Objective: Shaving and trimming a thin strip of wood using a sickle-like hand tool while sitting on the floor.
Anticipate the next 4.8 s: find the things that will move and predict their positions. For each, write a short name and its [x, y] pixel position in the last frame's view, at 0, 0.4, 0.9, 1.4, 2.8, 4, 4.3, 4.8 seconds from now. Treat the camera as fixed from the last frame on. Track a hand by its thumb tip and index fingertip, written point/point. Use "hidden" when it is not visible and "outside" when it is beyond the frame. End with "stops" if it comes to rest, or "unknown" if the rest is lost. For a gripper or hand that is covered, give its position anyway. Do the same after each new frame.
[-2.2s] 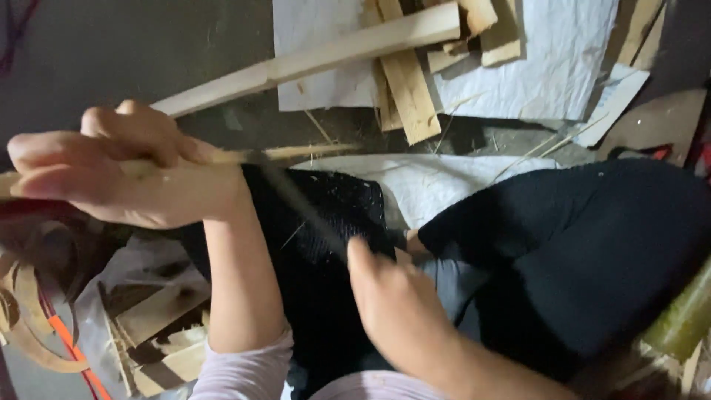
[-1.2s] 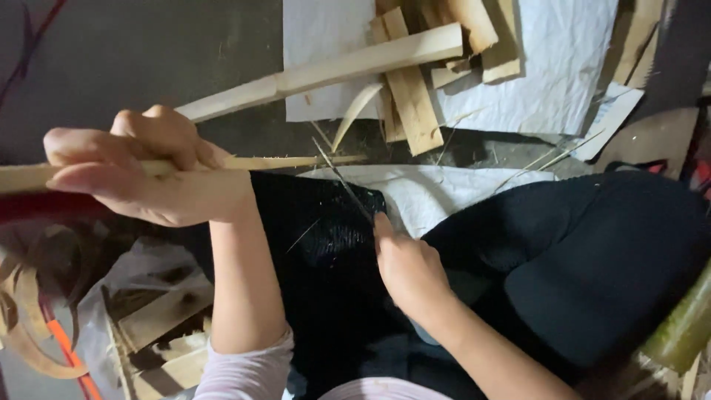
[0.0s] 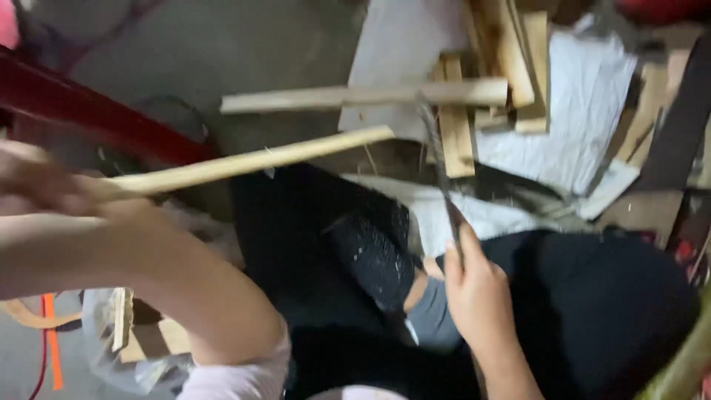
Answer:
thin bamboo strip: [122, 186] [168, 188] [205, 191] [222, 157] [157, 219] [202, 143] [210, 135] [230, 101]
curved sickle knife: [454, 222] [490, 229] [500, 228] [535, 233] [487, 239] [438, 236] [417, 229] [387, 225]
left hand: [25, 206]/[51, 156] [17, 198]/[91, 153] [86, 180]/[147, 135] [277, 195]/[243, 137] [6, 245]/[68, 207] [221, 169]/[248, 103] [244, 154]/[254, 109] [242, 118]/[277, 92]
right hand: [449, 257]/[460, 227] [470, 248]/[467, 219] [476, 258]/[466, 221] [505, 259]/[500, 220] [469, 245]/[461, 218] [433, 253]/[427, 237] [414, 251]/[415, 223] [385, 247]/[391, 219]

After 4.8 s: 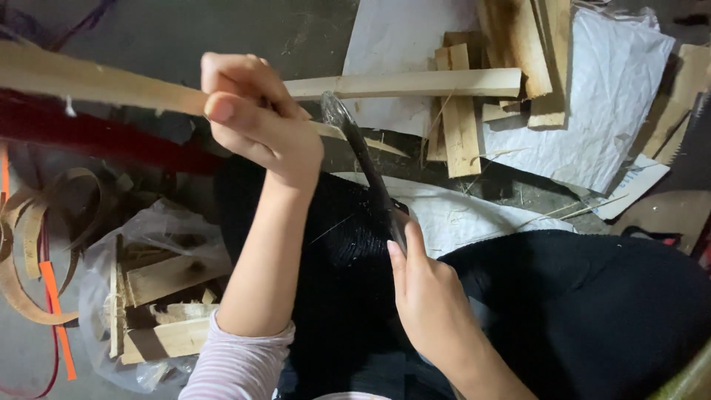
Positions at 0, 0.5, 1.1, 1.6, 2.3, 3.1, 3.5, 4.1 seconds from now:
thin bamboo strip: [200, 103] [216, 124] [220, 129] [220, 117] [188, 187] [224, 141] [277, 105] [280, 126]
curved sickle knife: [394, 228] [395, 233] [404, 244] [413, 223] [448, 234] [409, 238] [430, 228] [449, 242]
left hand: [212, 128]/[261, 86] [236, 144]/[274, 119] [231, 153]/[272, 118] [228, 153]/[267, 129] [159, 215]/[206, 166] [253, 130]/[279, 118] [315, 87]/[330, 99] [313, 101]/[330, 102]
right hand: [392, 252]/[399, 221] [388, 261]/[393, 256] [383, 253]/[390, 238] [383, 262]/[393, 242] [435, 253]/[424, 251] [399, 258]/[402, 224] [401, 263]/[407, 246] [409, 263]/[420, 235]

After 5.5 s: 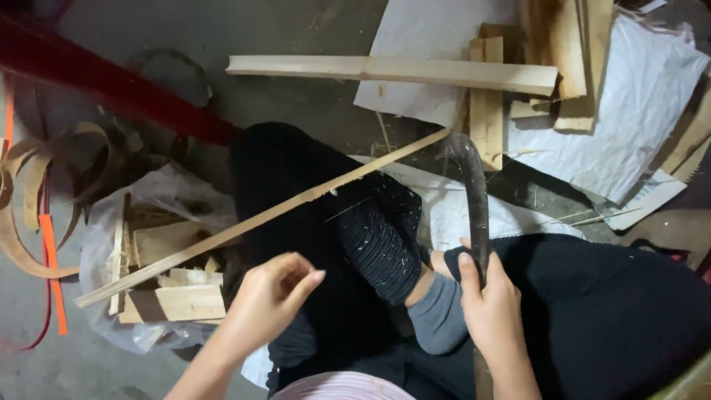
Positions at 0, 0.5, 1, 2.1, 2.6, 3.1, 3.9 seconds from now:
thin bamboo strip: [270, 214] [288, 227] [260, 223] [364, 160] [378, 159] [431, 185] [425, 177]
curved sickle knife: [479, 244] [518, 263] [542, 247] [515, 240] stops
left hand: [314, 266]/[305, 277] [297, 207]/[282, 200] [268, 227]/[259, 211] [348, 184]/[349, 172] [353, 183]/[361, 172] [397, 212]/[404, 201] [381, 217]/[388, 210]
right hand: [464, 262]/[463, 243] [507, 286]/[505, 257] [519, 251]/[568, 224] [373, 200]/[376, 174] [400, 216]/[405, 208] [453, 187]/[476, 190] [498, 193]/[511, 175]

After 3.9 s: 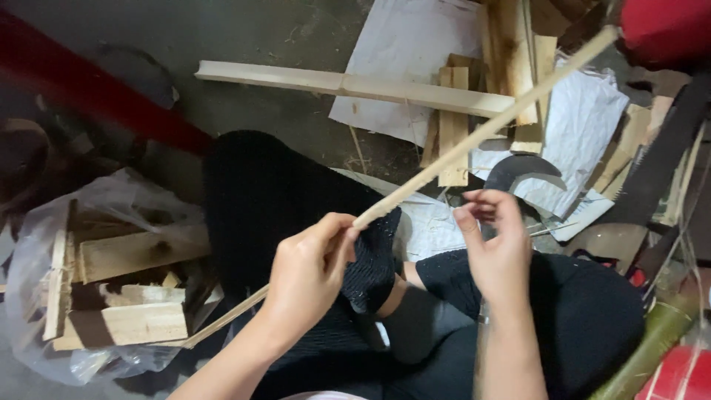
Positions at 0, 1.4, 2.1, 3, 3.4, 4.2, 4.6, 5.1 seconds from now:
thin bamboo strip: [394, 198] [414, 194] [396, 184] [397, 188] [373, 170] [372, 8] [404, 34] [453, 13]
curved sickle knife: [497, 187] [489, 263] [519, 260] [524, 289] [513, 283] [590, 259] [595, 272] [559, 281]
left hand: [354, 235]/[360, 228] [374, 220]/[379, 217] [344, 223]/[360, 215] [346, 229]/[356, 213] [320, 221]/[333, 211] [384, 110]/[387, 87] [413, 116]/[410, 98] [438, 119]/[431, 25]
right hand: [456, 213]/[467, 197] [481, 215]/[527, 204] [518, 231]/[490, 207] [545, 261]/[487, 237] [513, 261]/[471, 245] [627, 269]/[513, 236] [676, 252]/[524, 228] [660, 251]/[509, 234]

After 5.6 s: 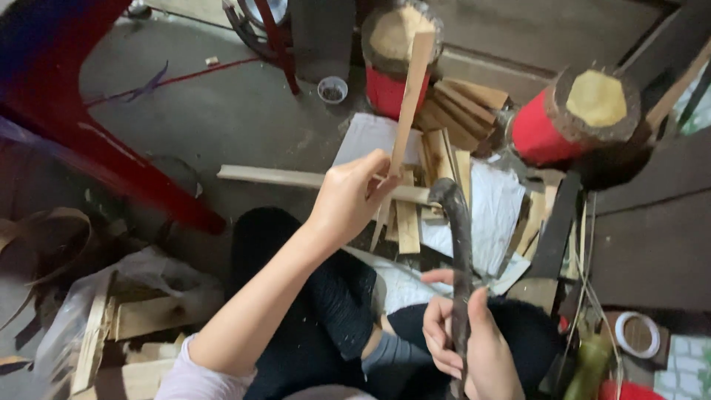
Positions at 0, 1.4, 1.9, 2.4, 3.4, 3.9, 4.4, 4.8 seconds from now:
thin bamboo strip: [399, 150] [463, 232] [458, 237] [483, 141] [351, 270] [272, 311] [224, 302] [259, 258]
curved sickle knife: [462, 294] [569, 325] [577, 320] [661, 349] [347, 317] [330, 323] [333, 307] [346, 282]
left hand: [393, 182]/[378, 177] [439, 248]/[446, 240] [450, 260]/[461, 220] [484, 160]/[474, 161] [336, 285]/[344, 288] [300, 303]/[306, 286] [282, 296]/[282, 287] [309, 249]/[308, 252]
right hand: [487, 281]/[425, 272] [641, 348]/[518, 393] [638, 336]/[540, 225] outside/[633, 248] [321, 321]/[340, 307] [323, 333]/[333, 312] [324, 313]/[324, 309] [340, 278]/[339, 285]

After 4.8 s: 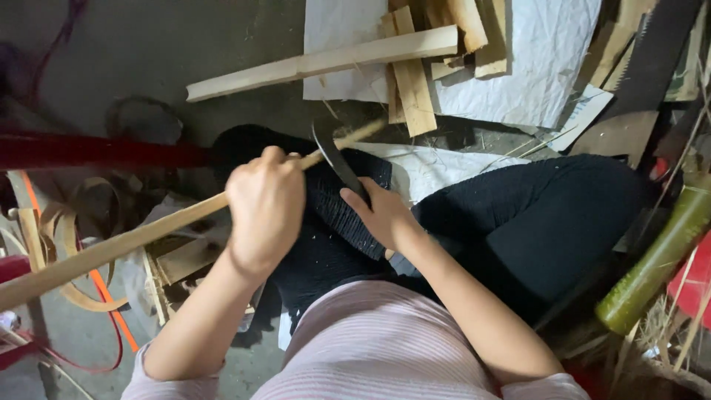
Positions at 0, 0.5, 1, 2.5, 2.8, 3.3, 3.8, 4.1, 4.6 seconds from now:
thin bamboo strip: [228, 199] [242, 177] [245, 176] [249, 173] [252, 166] [251, 172] [225, 117] [223, 91] [239, 71]
curved sickle knife: [355, 187] [382, 172] [369, 176] [371, 180] [384, 165] [393, 167] [469, 181] [479, 194] [483, 204]
left hand: [288, 168]/[290, 171] [297, 165]/[305, 162] [305, 164]/[311, 157] [310, 153]/[315, 153] [312, 152]/[317, 151] [315, 151]/[316, 160] [295, 128]/[298, 139] [294, 126]/[295, 131] [325, 159]/[337, 133]
right hand: [338, 191]/[355, 187] [379, 185]/[390, 168] [368, 199]/[369, 172] [374, 200]/[372, 179] [381, 198]/[383, 181] [402, 168]/[388, 169] [473, 147]/[456, 157] [492, 141]/[477, 145] [344, 143]/[340, 130]

